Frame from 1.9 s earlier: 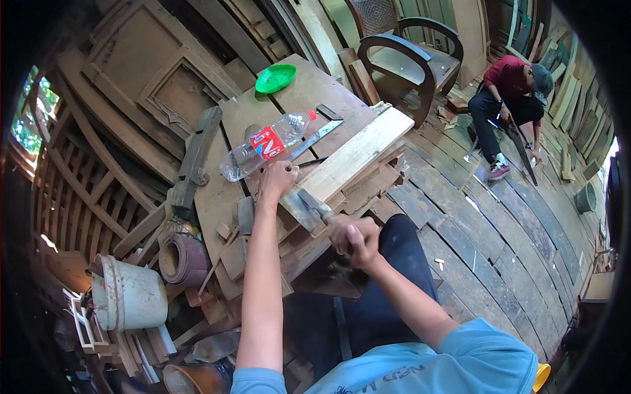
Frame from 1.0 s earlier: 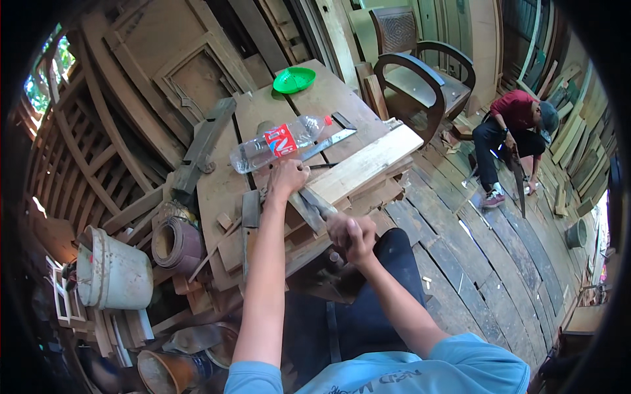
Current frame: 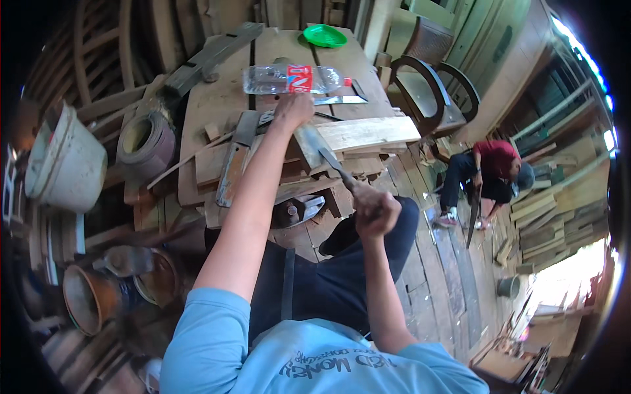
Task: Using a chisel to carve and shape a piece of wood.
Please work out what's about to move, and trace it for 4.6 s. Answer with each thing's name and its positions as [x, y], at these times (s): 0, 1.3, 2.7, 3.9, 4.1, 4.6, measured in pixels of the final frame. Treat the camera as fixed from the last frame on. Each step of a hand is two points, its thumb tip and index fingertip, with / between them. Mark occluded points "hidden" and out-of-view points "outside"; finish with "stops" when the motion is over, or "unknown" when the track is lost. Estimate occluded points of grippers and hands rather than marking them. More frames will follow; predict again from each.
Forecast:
chisel with a dark handle: [348, 179] [361, 168] [288, 145] [224, 209] stops
left hand: [311, 98]/[307, 100] [317, 96]/[311, 99] [233, 150]/[246, 152] [189, 191]/[187, 177] [188, 191]/[189, 177] [186, 190]/[180, 172]
right hand: [391, 193]/[369, 211] [406, 182]/[384, 198] [349, 133]/[335, 137] [249, 208]/[238, 229] stops

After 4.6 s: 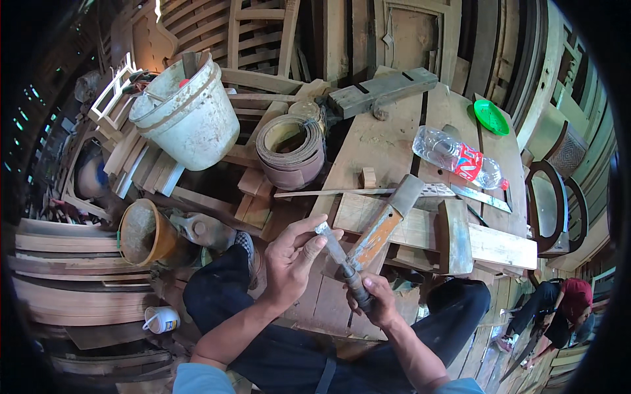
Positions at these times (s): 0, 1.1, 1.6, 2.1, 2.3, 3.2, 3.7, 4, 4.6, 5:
left hand: [322, 239]/[322, 214] [328, 240]/[315, 218] [323, 239]/[317, 220] [323, 239]/[316, 226] [323, 239]/[315, 221] [324, 237]/[319, 214] [325, 238]/[317, 215] [323, 237]/[314, 223] [326, 240]/[325, 219] [330, 239]/[320, 222]

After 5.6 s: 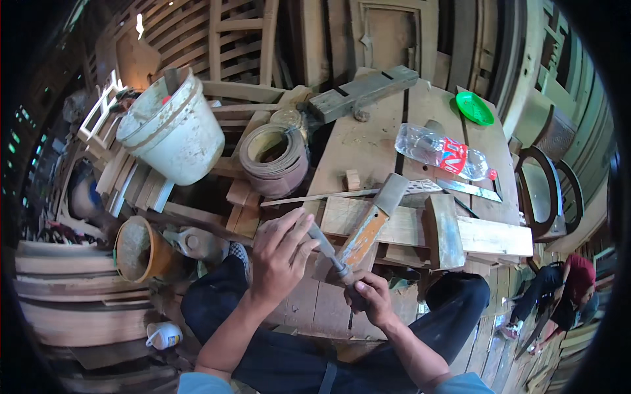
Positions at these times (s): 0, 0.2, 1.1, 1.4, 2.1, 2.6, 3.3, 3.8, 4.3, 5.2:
chisel with a dark handle: [339, 266] [341, 265] [405, 278] [424, 281] [449, 278] [454, 274] [454, 277] [457, 280] [451, 271] [451, 278]
left hand: [313, 242]/[310, 218] [307, 241]/[302, 209] [388, 231]/[389, 211] [420, 238]/[419, 216] [460, 186]/[455, 176] [464, 199]/[456, 180] [460, 207]/[452, 191] [463, 208]/[455, 195] stops
right hand: [357, 281]/[343, 284] [354, 285]/[354, 271] [400, 334]/[402, 325] [408, 340]/[404, 317] [425, 322]/[438, 311] [438, 318]/[448, 313] [442, 319]/[450, 317] [442, 323]/[451, 318] [434, 315]/[443, 311] [431, 321]/[440, 316]

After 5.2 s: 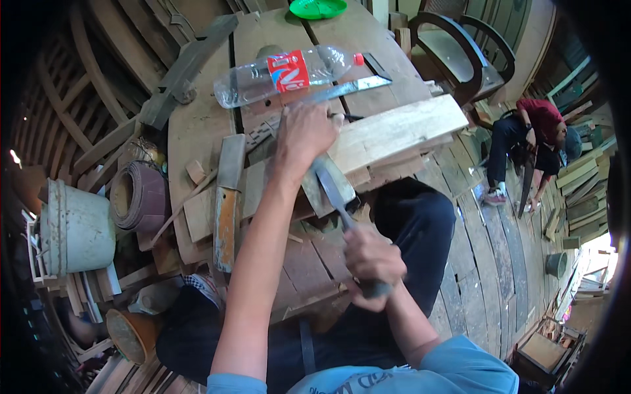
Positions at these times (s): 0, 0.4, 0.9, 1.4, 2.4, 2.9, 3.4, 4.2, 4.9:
chisel with a dark handle: [348, 221] [345, 212] [351, 233] [352, 228] [355, 235] [344, 221] [357, 237] [345, 219] [348, 222]
right hand: [349, 281]/[354, 275] [349, 276]/[356, 269] [352, 290]/[358, 283] [355, 285]/[363, 277] [354, 290]/[360, 283] [347, 284]/[353, 276] [356, 292]/[360, 287] [349, 285]/[357, 276] [348, 287]/[355, 279]

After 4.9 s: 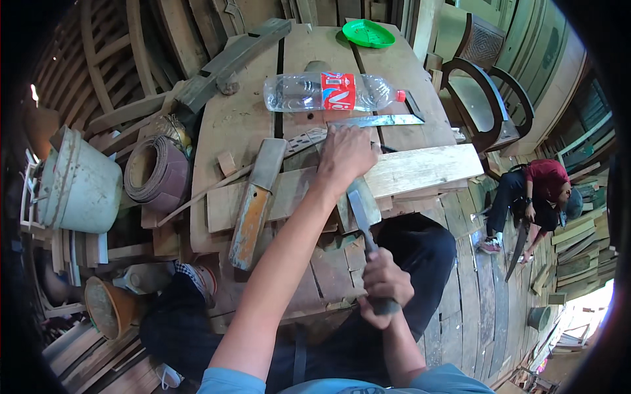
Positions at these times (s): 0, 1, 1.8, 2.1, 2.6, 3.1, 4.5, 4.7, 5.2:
chisel with a dark handle: [371, 242] [377, 262] [374, 249] [379, 250] [367, 246] [375, 240] [372, 224] [376, 243] [372, 240]
left hand: [376, 145]/[363, 139] [372, 144]/[360, 140] [362, 134]/[354, 133] [360, 129]/[356, 128] [361, 127]/[353, 123] [365, 148]/[354, 141] stops
right hand: [360, 302]/[369, 295] [367, 313]/[374, 308] [370, 301]/[380, 290] [365, 293]/[374, 283] [357, 297]/[371, 283] [390, 299]/[379, 283] [396, 297]/[385, 287] [392, 303]/[383, 292] [384, 304]/[378, 293]

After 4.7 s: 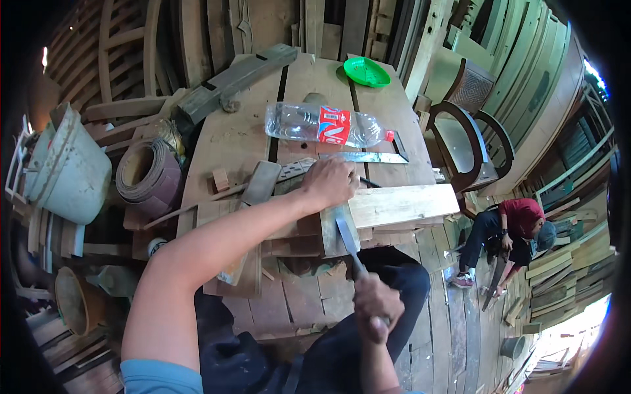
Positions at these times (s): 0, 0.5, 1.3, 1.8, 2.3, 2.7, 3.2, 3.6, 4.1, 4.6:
chisel with a dark handle: [359, 267] [355, 264] [356, 284] [356, 280] [349, 257] [352, 262] [382, 235] [342, 230] stops
left hand: [354, 179]/[345, 177] [351, 178]/[344, 177] [357, 180]/[349, 180] [358, 178]/[349, 178] [355, 177]/[349, 177] [357, 177]/[349, 175] [297, 174]/[307, 174] [276, 216]/[285, 210] [283, 219]/[292, 215] [284, 221]/[292, 213]
right hand: [373, 322]/[363, 312] [365, 322]/[358, 313] [367, 342]/[359, 331] [365, 335]/[355, 323] [360, 314]/[353, 303] [357, 317]/[352, 306] [434, 243]/[426, 254] [387, 228]/[386, 232] [382, 235]/[380, 232] [385, 230]/[378, 227]

